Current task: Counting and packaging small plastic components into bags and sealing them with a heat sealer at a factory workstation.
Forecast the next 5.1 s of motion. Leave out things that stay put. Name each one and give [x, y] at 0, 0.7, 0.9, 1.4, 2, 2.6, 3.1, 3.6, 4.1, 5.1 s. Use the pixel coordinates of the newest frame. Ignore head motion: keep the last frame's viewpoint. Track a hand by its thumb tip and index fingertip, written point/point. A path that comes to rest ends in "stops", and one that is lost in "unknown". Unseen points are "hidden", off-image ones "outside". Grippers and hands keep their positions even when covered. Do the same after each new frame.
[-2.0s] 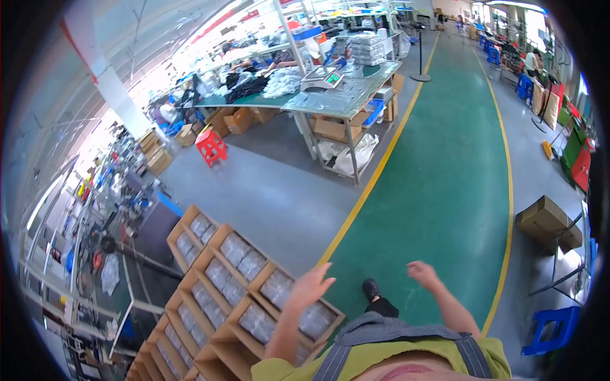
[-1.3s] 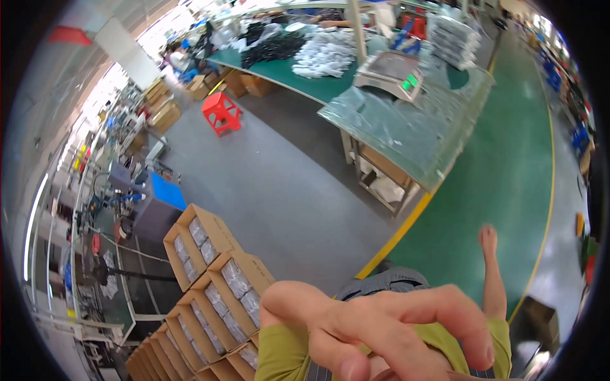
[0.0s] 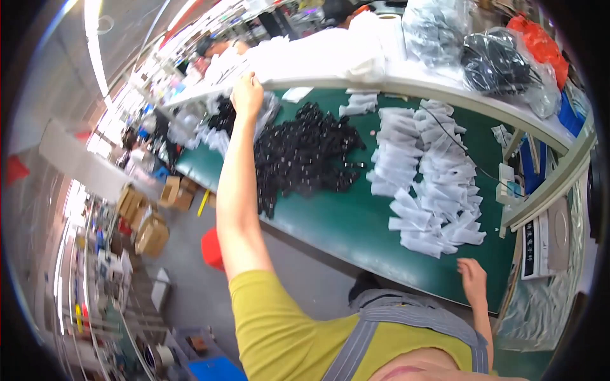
large clear plastic bag: hidden [308, 34] [293, 23] [347, 226] [368, 227] [377, 224] [373, 230] [376, 210] [377, 215] [367, 221]
left hand: [256, 76]/[256, 75] [275, 23]/[269, 25] outside [384, 241]/[387, 239] [378, 259]/[386, 244] [390, 226]/[389, 221] [353, 203]/[356, 206] [374, 243]/[377, 236] [377, 236]/[377, 238] [377, 207]/[379, 193]
right hand: [464, 266]/[461, 262] [439, 297]/[439, 294] [434, 288]/[435, 285] [371, 260]/[380, 254] [396, 252]/[404, 241] [411, 268]/[418, 258] [409, 246]/[408, 242] [388, 242]/[391, 242] [379, 248]/[383, 247] [427, 262]/[429, 251]

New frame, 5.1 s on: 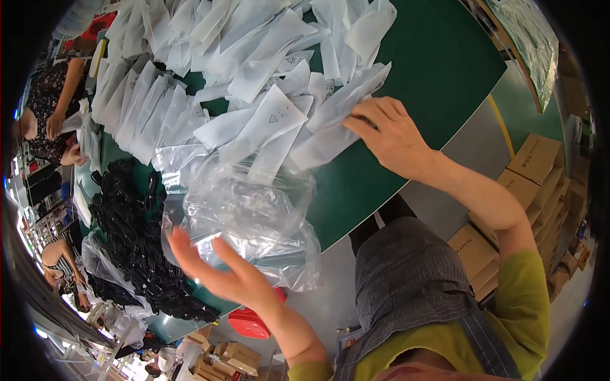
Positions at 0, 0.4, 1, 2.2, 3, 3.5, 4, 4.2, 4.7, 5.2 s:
large clear plastic bag: [240, 205] [240, 205] [240, 205] [240, 205] [240, 205] [240, 205] [249, 211] [248, 218] [283, 191] [315, 196]
bundle of white packets: [324, 145] [357, 153] [365, 162] [337, 188] [327, 148] [326, 156] [321, 136] [315, 137] [422, 140] [385, 176]
left hand: [208, 243]/[177, 232] [355, 160]/[351, 140] [371, 180]/[362, 158] [356, 206]/[326, 171] [358, 247]/[338, 218] [326, 190]/[300, 168] [340, 188]/[327, 170] [339, 214]/[332, 194] [284, 231]/[268, 214] [405, 208]/[392, 165]
right hand: [367, 133]/[351, 122] [382, 105]/[372, 87] [340, 113]/[320, 103] [317, 161]/[304, 157] [354, 170]/[349, 115] [357, 181]/[352, 130] [339, 168]/[328, 116] [335, 165]/[317, 118] [430, 166]/[433, 110] [413, 228]/[394, 191]

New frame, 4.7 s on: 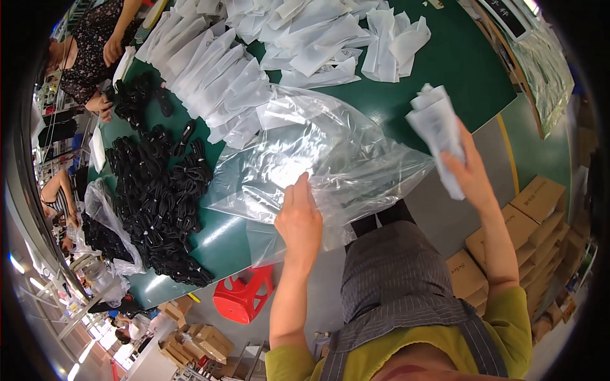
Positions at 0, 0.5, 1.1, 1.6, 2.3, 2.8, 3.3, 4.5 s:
large clear plastic bag: [315, 160] [354, 155] [504, 92] [488, 73] [478, 68] stops
bundle of white packets: [438, 133] [406, 154] [465, 72] [475, 42] [474, 54] stops
bundle of white packets: [393, 45] [393, 45] [393, 45] [396, 41] [382, 112] [402, 145] [407, 152] [398, 133]
left hand: [310, 189]/[302, 170] [420, 175]/[415, 136] [556, 169]/[562, 142] [412, 48]/[409, 19] [409, 144]/[412, 125] [407, 156]/[410, 145] [414, 172]/[416, 143] [406, 157]/[394, 124]
right hand: [442, 156]/[451, 114] [422, 209]/[412, 164] [465, 107]/[472, 63] [470, 66]/[480, 38] [423, 134]/[414, 113] [429, 140]/[417, 132] [425, 140]/[414, 128] [395, 114]/[391, 107]

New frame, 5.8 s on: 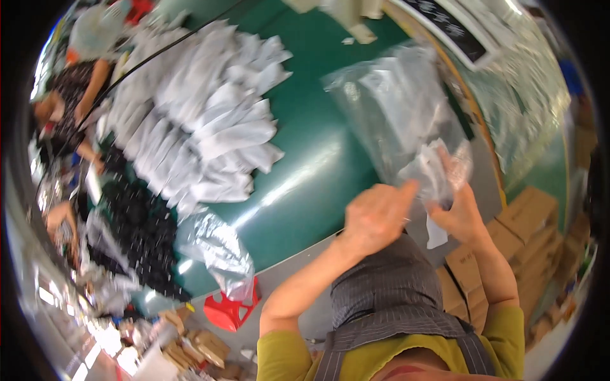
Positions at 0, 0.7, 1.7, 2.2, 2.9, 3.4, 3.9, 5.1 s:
large clear plastic bag: [405, 119] [397, 123] stops
bundle of white packets: [434, 186] [372, 99] stops
bundle of white packets: hidden [231, 180] [262, 218] [261, 212] [283, 210] [285, 191] [325, 181] [319, 189]
left hand: [399, 202]/[412, 183] [227, 174]/[222, 157] [284, 228]/[277, 214] [289, 222]/[273, 205] [303, 230]/[278, 198] [307, 201]/[271, 183] [314, 230]/[304, 204] [290, 189]/[284, 165]
right hand: [429, 207]/[441, 152] [435, 193]/[432, 176] [293, 207]/[279, 205] [280, 201]/[273, 192] [284, 151]/[269, 142] [323, 233]/[322, 210] [325, 203]/[322, 157] [330, 207]/[301, 174]

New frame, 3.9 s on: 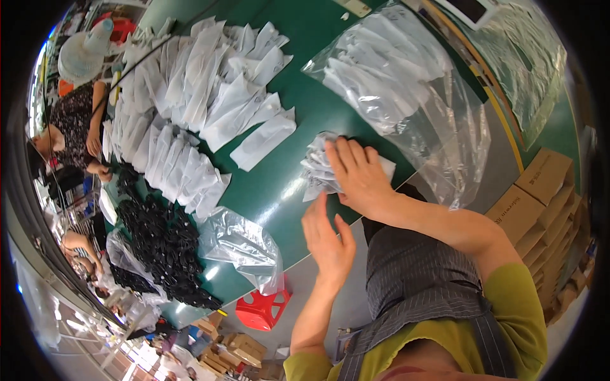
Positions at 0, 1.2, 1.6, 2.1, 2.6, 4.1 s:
large clear plastic bag: [405, 95] [405, 95] [405, 95] [396, 86] [388, 85] [388, 90]
bundle of white packets: [338, 167] [335, 175] [333, 187] [444, 185] [370, 62] [376, 69]
left hand: [336, 219]/[322, 193] [304, 180]/[293, 157] [372, 262]/[365, 245] [423, 176]/[434, 159] [439, 209]/[443, 177] [333, 191]/[317, 176]
right hand: [342, 189]/[331, 142] [348, 193]/[312, 163] [343, 210]/[318, 152] [442, 198]/[446, 135] [370, 49]/[372, 7] [307, 145]/[291, 143]

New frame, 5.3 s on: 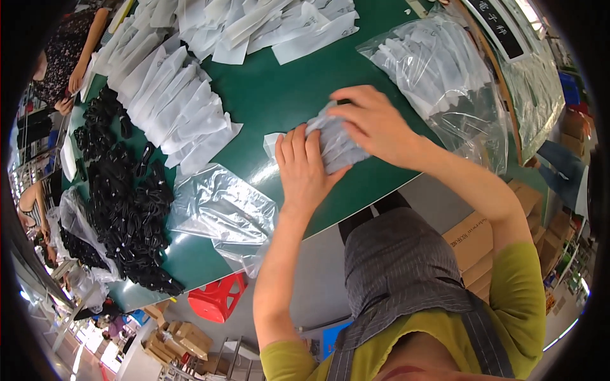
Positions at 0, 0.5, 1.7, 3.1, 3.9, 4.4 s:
bundle of white packets: [326, 141] [356, 139] [422, 57] [408, 71] stops
left hand: [344, 166]/[314, 130] [352, 192]/[333, 162] [483, 207]/[494, 201] [299, 186]/[295, 181] [335, 197]/[338, 181] [350, 187]/[347, 162]
right hand: [348, 123]/[334, 110] [349, 171]/[349, 111] [395, 89]/[409, 44] [360, 167]/[339, 158] [294, 177]/[292, 173] [354, 150]/[340, 139]

